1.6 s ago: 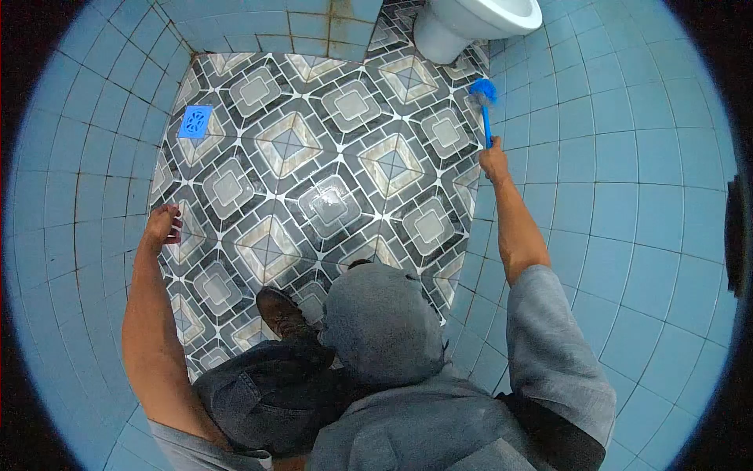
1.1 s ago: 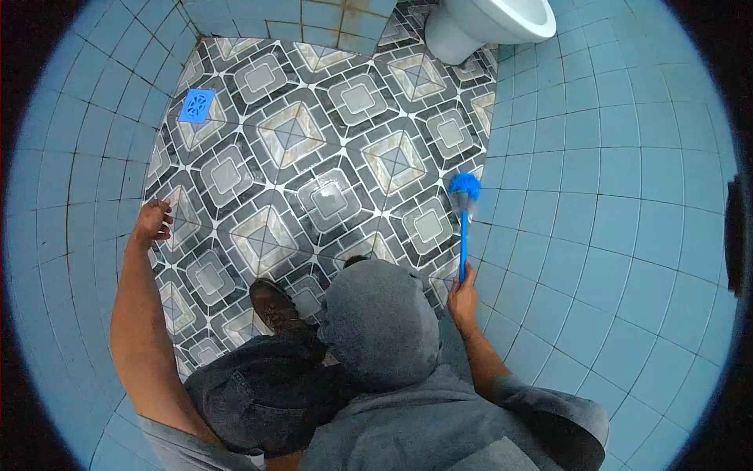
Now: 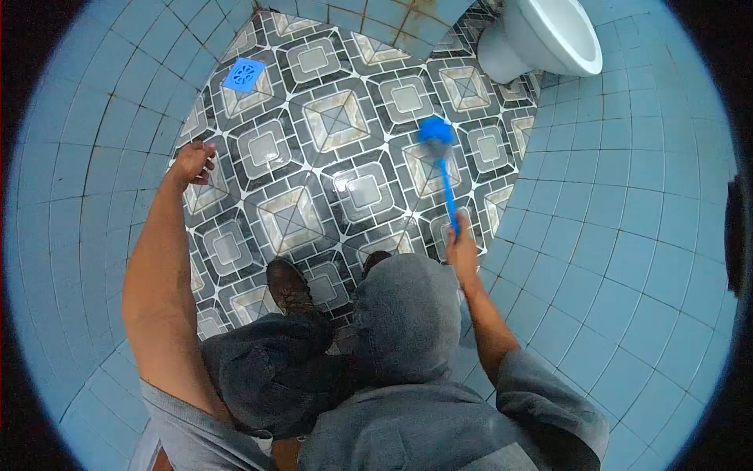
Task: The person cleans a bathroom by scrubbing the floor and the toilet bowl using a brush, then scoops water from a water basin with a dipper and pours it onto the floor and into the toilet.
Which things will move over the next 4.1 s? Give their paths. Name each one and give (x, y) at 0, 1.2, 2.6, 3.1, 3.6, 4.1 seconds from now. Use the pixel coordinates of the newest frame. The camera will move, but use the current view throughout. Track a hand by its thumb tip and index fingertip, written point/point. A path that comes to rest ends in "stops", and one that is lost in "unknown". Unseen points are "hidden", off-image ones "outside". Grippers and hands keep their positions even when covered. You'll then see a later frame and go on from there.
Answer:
blue toilet brush: (446, 174) (301, 95) outside outside hidden hidden
left hand: (213, 144)/(212, 157) (284, 104)/(281, 146) outside outside unknown
right hand: (451, 231)/(460, 213) (304, 121)/(317, 99) outside outside unknown

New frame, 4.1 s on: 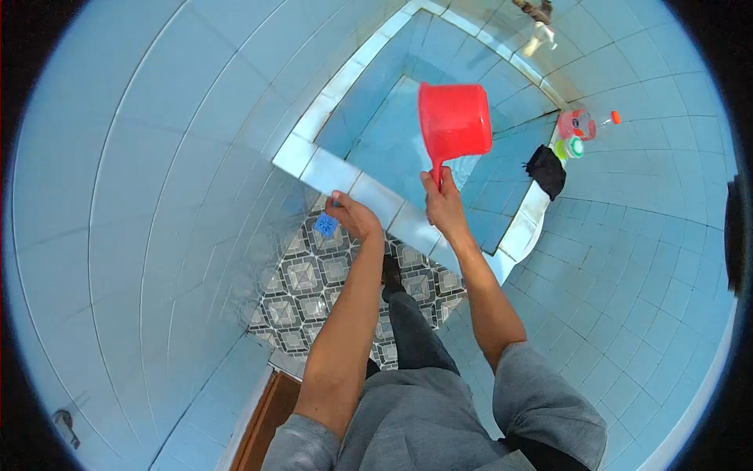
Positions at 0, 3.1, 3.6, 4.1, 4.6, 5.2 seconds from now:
red plastic water dipper: (453, 124) (477, 404) (445, 416) (420, 426) (401, 432) (389, 426)
left hand: (334, 190)/(333, 193) (365, 223)/(358, 210) (377, 202)/(377, 195) (385, 213)/(388, 205) (390, 196)/(377, 194) (396, 205)/(385, 200)
right hand: (425, 176)/(431, 180) (483, 403)/(479, 409) (452, 421)/(453, 422) (427, 434)/(428, 426) (407, 436)/(409, 436) (393, 427)/(393, 428)

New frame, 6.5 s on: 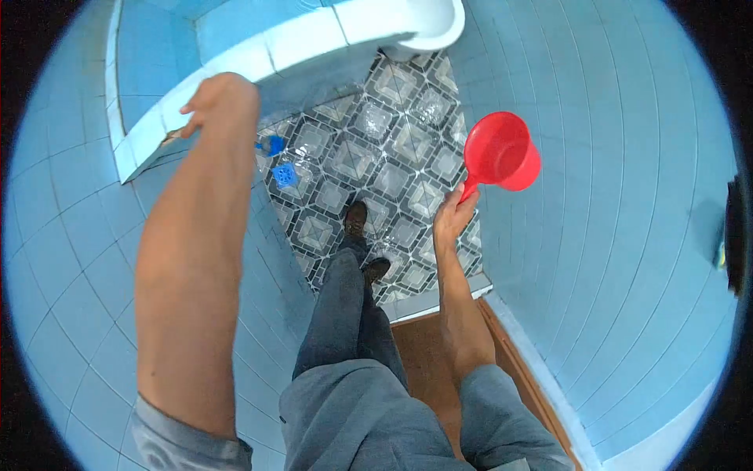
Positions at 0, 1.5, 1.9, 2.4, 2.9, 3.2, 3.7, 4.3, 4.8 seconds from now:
red plastic water dipper: (500, 153) (247, 27) (208, 32) (123, 145) (366, 332) (417, 327) (443, 299) (434, 290) (411, 304)
left hand: (208, 93)/(192, 110) (172, 110)/(170, 137) (173, 113)/(171, 141) (302, 213)/(302, 219) (461, 286)/(461, 293) (460, 278)/(463, 285) (464, 277)/(468, 278) stops
right hand: (458, 185)/(465, 185) (269, 33)/(279, 31) (248, 23)/(248, 24) (169, 90)/(185, 85) (395, 322)/(391, 322) (418, 313)/(416, 313) (444, 287)/(443, 285) (441, 280)/(439, 277) (419, 296)/(421, 294)

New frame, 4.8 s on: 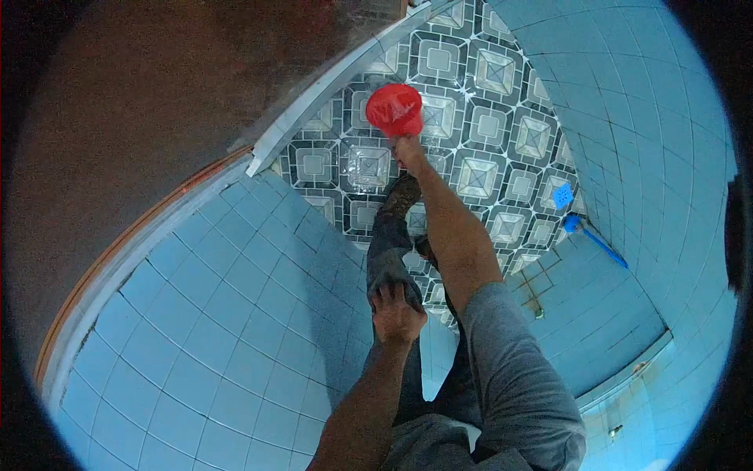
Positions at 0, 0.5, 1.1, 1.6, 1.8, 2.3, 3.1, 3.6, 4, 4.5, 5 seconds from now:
red plastic water dipper: (395, 111) (453, 96) (443, 109) (486, 89) (504, 113) (502, 139) (577, 224) (628, 407) (597, 385) (592, 369) (623, 405)
left hand: (414, 305)/(397, 283) (415, 303)/(397, 281) (415, 296)/(399, 274) (416, 297)/(402, 276) (419, 295)/(404, 276) (421, 298)/(406, 277) (427, 292)/(409, 273) (425, 295)/(408, 288) (412, 313)/(388, 304) (405, 330)/(379, 325) (446, 305)/(414, 286)
right hand: (392, 137)/(393, 142) (443, 113)/(440, 118) (433, 117)/(431, 122) (473, 96)/(471, 96) (488, 121)/(486, 121) (467, 146)/(469, 143) (539, 238)/(544, 238) (613, 394)/(611, 391) (586, 383)/(582, 386) (582, 370)/(579, 369) (606, 412)/(607, 409)

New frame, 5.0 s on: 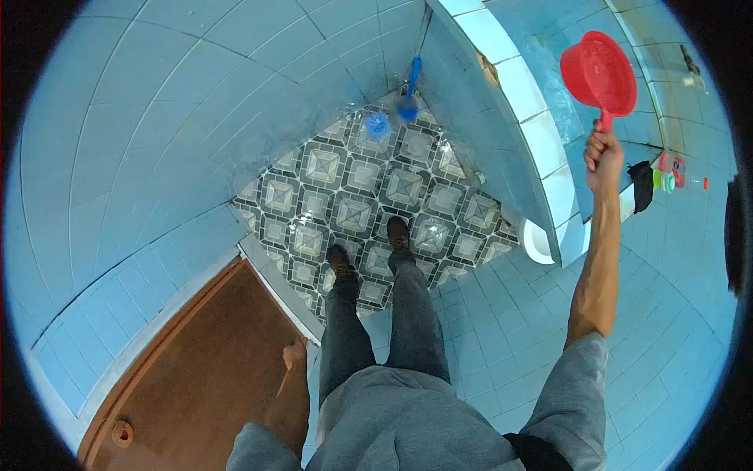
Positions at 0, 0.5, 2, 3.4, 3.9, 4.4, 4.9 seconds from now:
red plastic water dipper: (599, 77) (459, 170) (424, 305) (485, 334) (459, 369) (466, 351) (460, 374)
left hand: (300, 339)/(293, 344) (280, 266)/(287, 264) (258, 250)/(257, 245) (233, 366)/(233, 358) (236, 363)/(238, 360) (234, 360)/(239, 355) (230, 352)/(233, 348)
right hand: (599, 130)/(595, 125) (465, 278)/(462, 261) (414, 308)/(412, 307) (481, 332)/(482, 335) (449, 370)/(448, 367) (468, 336)/(469, 337) (450, 378)/(450, 377)

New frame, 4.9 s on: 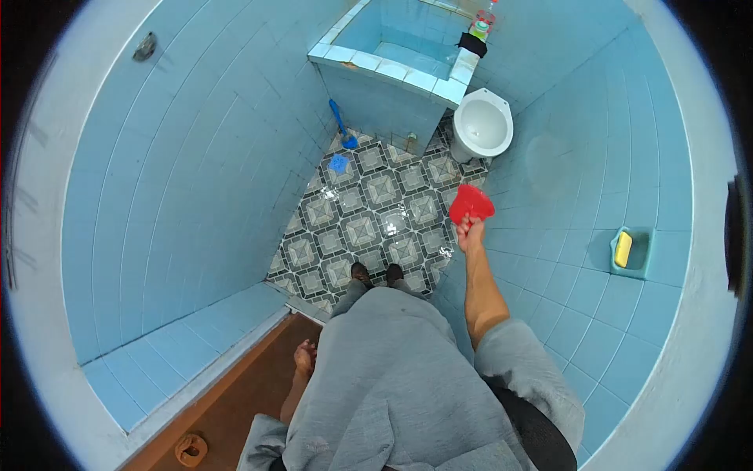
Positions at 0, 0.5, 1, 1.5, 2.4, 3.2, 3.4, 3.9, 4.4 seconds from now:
red plastic water dipper: (472, 205) (474, 235) (438, 137) (462, 235) (339, 218) (272, 278) (280, 290) (283, 250) (325, 117)
left hand: (305, 339)/(308, 338) (306, 339)/(307, 338) (300, 341)/(304, 339) (299, 343)/(312, 340) (298, 285)/(305, 282) (285, 292)/(287, 296) (288, 303)/(289, 309) (290, 269)/(300, 276) (324, 144)/(329, 157)
right hand: (470, 215)/(468, 214) (457, 242)/(456, 244) (413, 183)/(430, 169) (446, 255)/(448, 260) (360, 256)/(366, 249) (418, 275)/(424, 271) (435, 291)/(437, 291) (453, 244)/(450, 241) (470, 213)/(468, 211)

